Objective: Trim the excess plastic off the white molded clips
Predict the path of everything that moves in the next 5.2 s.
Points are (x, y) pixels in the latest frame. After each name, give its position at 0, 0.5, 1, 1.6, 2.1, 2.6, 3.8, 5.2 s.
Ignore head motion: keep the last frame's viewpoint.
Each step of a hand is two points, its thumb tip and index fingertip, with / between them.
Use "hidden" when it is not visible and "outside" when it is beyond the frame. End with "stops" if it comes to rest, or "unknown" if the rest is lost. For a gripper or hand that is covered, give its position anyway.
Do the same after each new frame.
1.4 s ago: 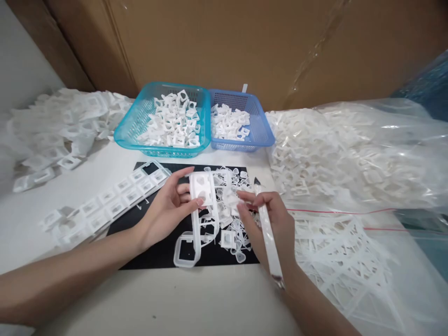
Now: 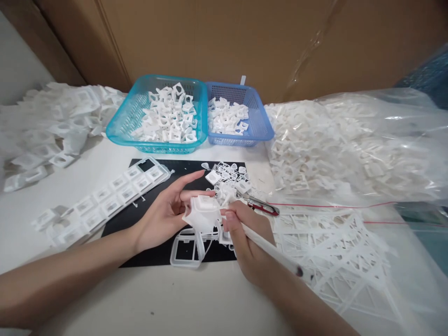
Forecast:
long white-handled craft knife: (266, 246) (252, 253) (254, 253) (253, 223) (267, 223) (245, 253) (271, 224) (255, 244)
white plastic sprue frame: (197, 226) (199, 224) (200, 224) (205, 232) (203, 226) (199, 238) (199, 224) (200, 234)
left hand: (207, 212)/(204, 173) (210, 212)/(204, 173) (206, 210)/(199, 186) (212, 224)/(216, 203) (205, 217)/(215, 191) (212, 213)/(214, 198) (201, 194)/(203, 190) (206, 215)/(208, 219)
right hand: (229, 210)/(223, 226) (231, 208)/(224, 222) (230, 208)/(223, 218) (236, 205)/(226, 211) (242, 199)/(231, 212) (211, 225)/(223, 229) (245, 193)/(255, 190) (230, 206)/(219, 209)

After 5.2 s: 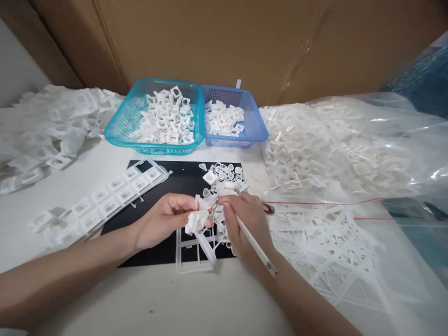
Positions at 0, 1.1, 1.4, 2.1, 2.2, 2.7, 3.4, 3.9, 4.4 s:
long white-handled craft knife: (251, 240) (250, 240) (226, 244) (230, 239) (242, 234) (251, 239) (258, 196) (249, 208) (240, 244)
white plastic sprue frame: (198, 233) hidden hidden (318, 236) stops
white molded square clip: hidden hidden hidden hidden hidden (206, 209) (195, 198) stops
right hand: (227, 204)/(216, 208) (209, 231)/(229, 233) (197, 242)/(209, 236) (209, 233)/(218, 231) (220, 223)/(228, 222) (215, 209)/(228, 209) (210, 199)/(200, 194) (202, 208)/(193, 207) (196, 219)/(195, 219)

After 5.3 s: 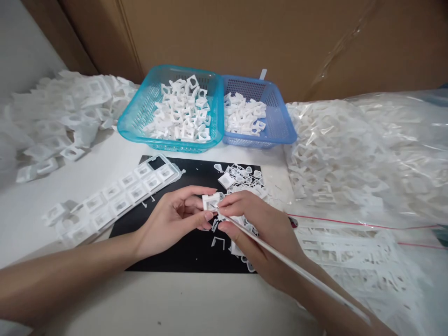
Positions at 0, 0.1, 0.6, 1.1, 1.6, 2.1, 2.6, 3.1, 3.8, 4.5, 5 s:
long white-handled craft knife: (290, 264) (283, 261) (256, 280) (254, 282) (308, 248) (297, 242) (272, 257) (273, 263) (246, 282) (263, 247) (241, 288)
left hand: (213, 213)/(217, 193) (213, 214)/(216, 195) (211, 212)/(215, 195) (214, 207)/(214, 191) (214, 207)/(216, 192) (211, 202)/(216, 188) (208, 204)/(216, 187) stops
right hand: (222, 223)/(220, 224) (220, 224)/(216, 225) (212, 223)/(211, 221) (225, 216)/(213, 210) (233, 202)/(230, 206) (223, 209)/(219, 215) (220, 215)/(214, 222) (219, 220)/(215, 223) (214, 219)/(208, 223) (219, 216)/(212, 220) (209, 225)/(201, 225)

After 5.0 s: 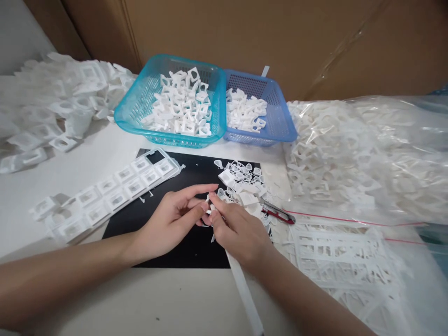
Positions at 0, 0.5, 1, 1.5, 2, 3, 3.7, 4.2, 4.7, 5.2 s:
long white-handled craft knife: (242, 283) (254, 273) (269, 261) (239, 283) (244, 283) (286, 265) (290, 253) (242, 283) (235, 282) (280, 270)
left hand: (208, 202)/(217, 187) (209, 200)/(214, 192) (209, 201)/(217, 187) (207, 202)/(216, 187) (211, 202)/(223, 202) (211, 202)/(213, 198) (213, 205)/(200, 201) (210, 206)/(207, 198) (213, 206)/(207, 203) (216, 206)/(211, 202)

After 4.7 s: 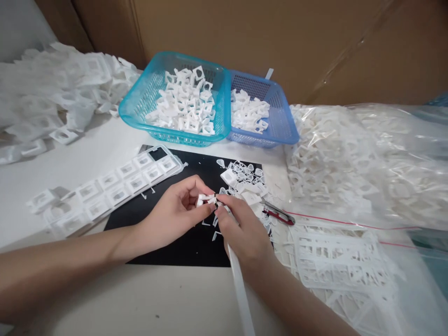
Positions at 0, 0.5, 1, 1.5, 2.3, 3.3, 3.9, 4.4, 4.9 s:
long white-handled craft knife: (238, 280) (284, 268) (279, 260) (278, 258) (285, 237) (285, 259) (258, 280) (335, 255) (337, 252)
white molded square clip: (206, 201) (206, 202) (213, 199) (214, 203) (214, 208) (212, 211) (216, 208) (210, 195) (212, 194)
left hand: (216, 205)/(210, 201) (219, 205)/(214, 200) (212, 188)/(210, 190) (212, 199)/(215, 188) (216, 211)/(226, 199) (215, 220)/(230, 196) (215, 215)/(226, 196) (213, 203)/(218, 184) (212, 204)/(219, 183)
right hand: (220, 213)/(210, 206) (229, 215)/(225, 212) (222, 221)/(218, 219) (223, 221)/(218, 221) (227, 216)/(225, 220) (226, 221)/(219, 224) (233, 219)/(220, 214) (284, 194)/(281, 186) (265, 195)/(264, 196)

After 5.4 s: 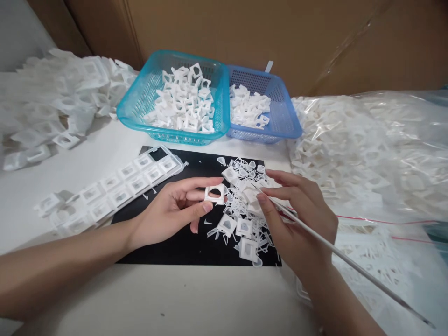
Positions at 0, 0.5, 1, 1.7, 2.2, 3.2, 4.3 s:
long white-handled craft knife: (333, 247) (341, 242) (390, 220) (331, 294) (293, 298) (339, 287) (280, 295)
white molded square clip: (215, 194) (215, 196) (174, 101) hidden hidden hidden hidden
white molded square clip: (227, 225) (227, 225) (227, 225) (233, 221) (227, 226) (225, 210) (224, 215)
left hand: (212, 203)/(221, 181) (212, 200)/(222, 182) (171, 118)/(176, 91) (229, 225)/(233, 214) (224, 234)/(225, 223) (227, 221)/(227, 200) (224, 224)/(232, 209)
right hand: (263, 193)/(261, 195) (260, 201)/(259, 205) (295, 180)/(295, 184) (255, 232)/(249, 238) (244, 238)/(232, 235) (256, 226)/(253, 232) (234, 231)/(230, 234)

